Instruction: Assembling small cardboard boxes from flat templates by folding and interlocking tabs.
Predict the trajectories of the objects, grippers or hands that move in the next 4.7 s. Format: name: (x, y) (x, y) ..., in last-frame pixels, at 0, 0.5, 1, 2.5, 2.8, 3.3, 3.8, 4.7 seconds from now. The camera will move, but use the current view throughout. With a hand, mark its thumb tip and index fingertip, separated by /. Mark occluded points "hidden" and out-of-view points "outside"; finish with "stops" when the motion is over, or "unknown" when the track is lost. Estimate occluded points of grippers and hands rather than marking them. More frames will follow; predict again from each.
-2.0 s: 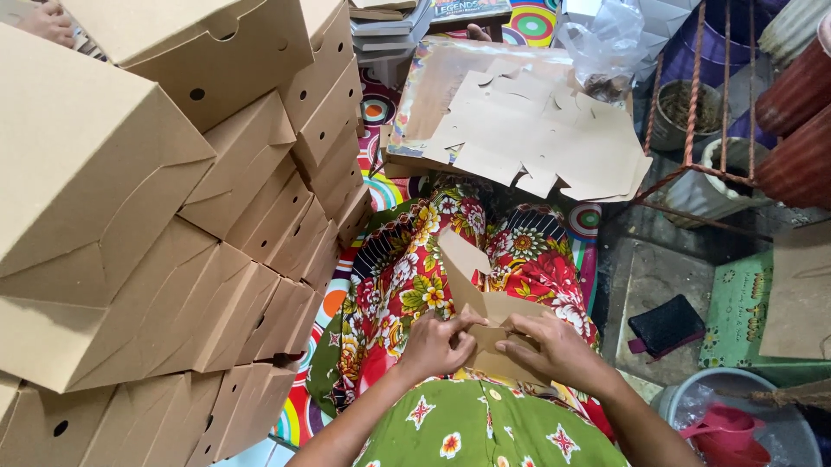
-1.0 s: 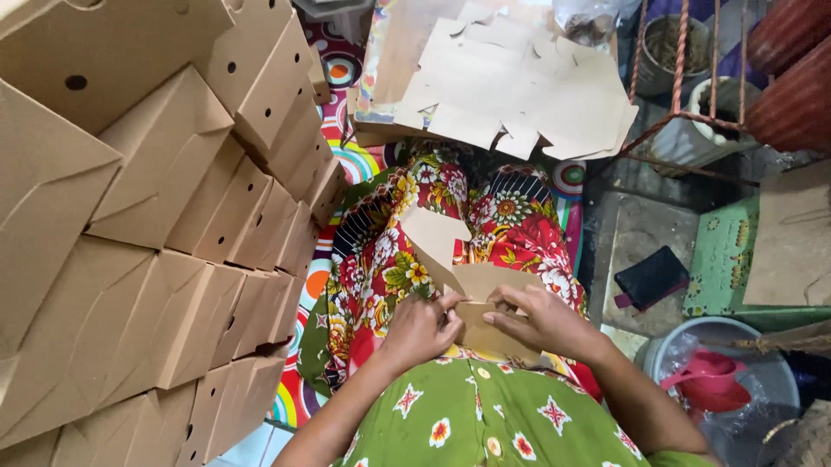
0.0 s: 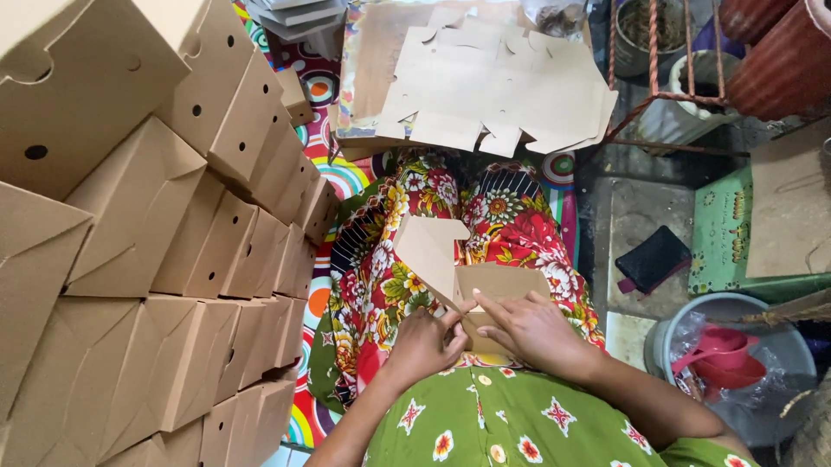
small brown cardboard box: (497, 301) (501, 305) (499, 313) (494, 307) (488, 314) (492, 316) (490, 310) (477, 290)
left hand: (461, 331)/(472, 305) (454, 336)/(460, 318) (443, 316)/(450, 302) (439, 318)/(451, 293) (434, 317)/(449, 288) (437, 313)/(450, 283) (440, 313)/(451, 280) (415, 298)/(418, 258)
right hand: (480, 334)/(476, 294) (556, 289)/(528, 257) (548, 321)/(537, 300) (519, 302)/(501, 282) (534, 311)/(522, 312) (530, 317)/(501, 293) (527, 309)/(503, 295) (485, 285)/(481, 277)

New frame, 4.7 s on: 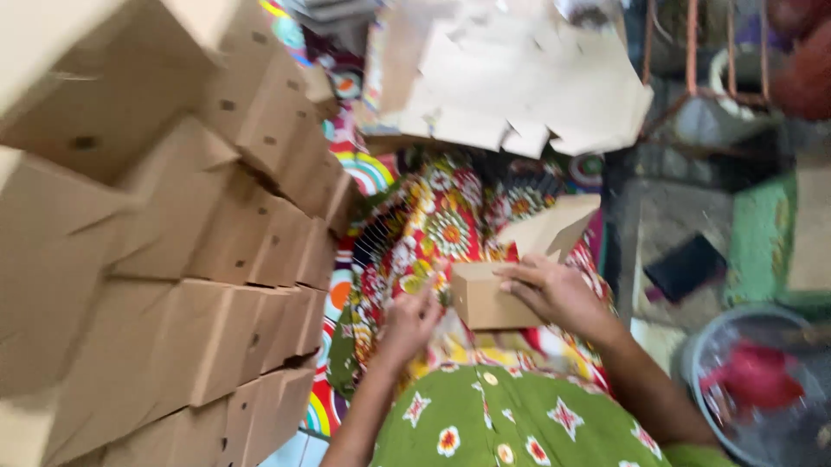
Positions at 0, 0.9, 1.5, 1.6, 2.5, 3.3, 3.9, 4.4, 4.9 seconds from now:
small brown cardboard box: (500, 293) (522, 286) (521, 294) (522, 303) (538, 295) (506, 301) (507, 305) (521, 307) (529, 310)
left hand: (436, 298)/(441, 258) (475, 311)/(483, 286) (481, 313)/(488, 299) (482, 314)/(491, 298) (484, 314)/(491, 305) (462, 322)/(466, 314) (469, 322)/(475, 310) (468, 317)/(478, 300) (481, 317)/(485, 309)

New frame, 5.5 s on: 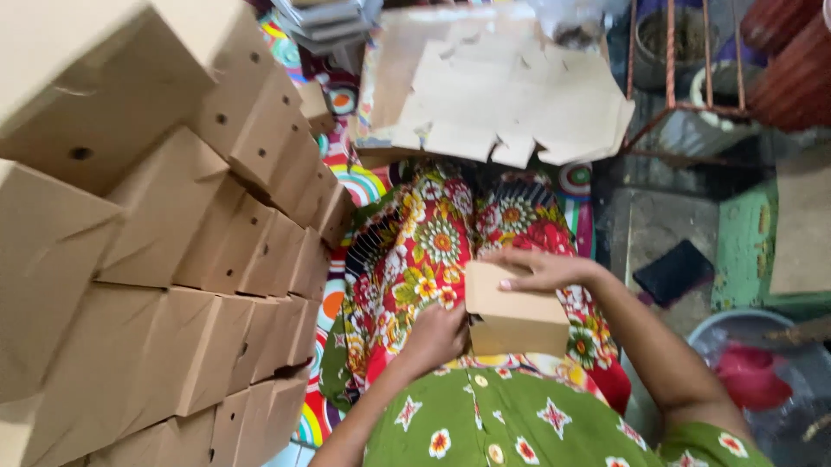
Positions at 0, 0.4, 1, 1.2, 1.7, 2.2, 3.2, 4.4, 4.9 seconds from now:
small brown cardboard box: (514, 311) (488, 302) (480, 304) (483, 303) (485, 302) (494, 307) (516, 312) (515, 323) (515, 325)
left hand: (468, 329)/(464, 322) (461, 328)/(463, 318) (449, 321)/(463, 298) (445, 316)/(455, 281) (467, 319)/(462, 276) (452, 312)/(450, 270) (473, 329)/(478, 289) (474, 334)/(477, 287) (475, 337)/(480, 286)
right hand: (494, 293)/(485, 261) (490, 334)/(477, 304) (485, 335)/(481, 315) (489, 330)/(486, 315) (492, 323)/(483, 312) (519, 314)/(496, 298) (514, 316)/(504, 280) (508, 318)/(487, 281) (512, 323)/(488, 287)

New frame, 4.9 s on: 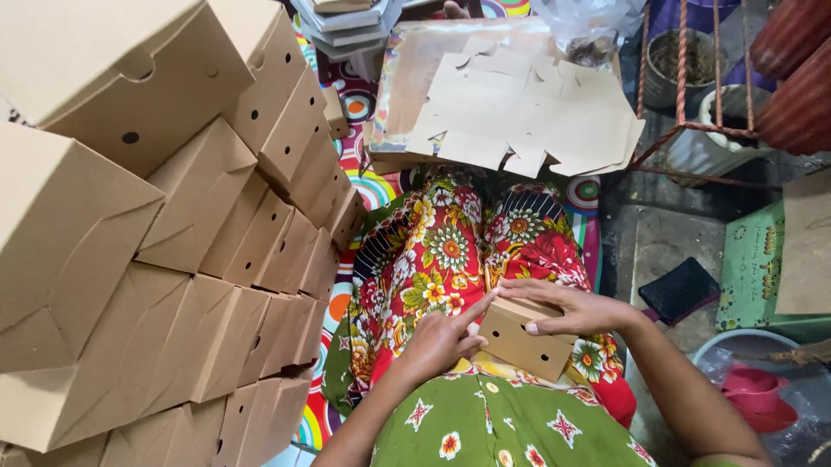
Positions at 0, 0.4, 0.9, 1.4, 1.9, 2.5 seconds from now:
small brown cardboard box: (526, 335) (525, 338) (532, 335) (527, 330) (538, 326) (543, 299)
left hand: (485, 345)/(492, 294) (487, 338)/(499, 302) (485, 335)/(497, 302) (484, 336)/(497, 310) (486, 342)/(503, 323) (486, 344)/(499, 329)
right hand: (524, 332)/(500, 296) (518, 328)/(494, 294) (523, 324)/(496, 294) (539, 287)/(530, 286) (572, 301)/(557, 291) (575, 291)/(565, 272)

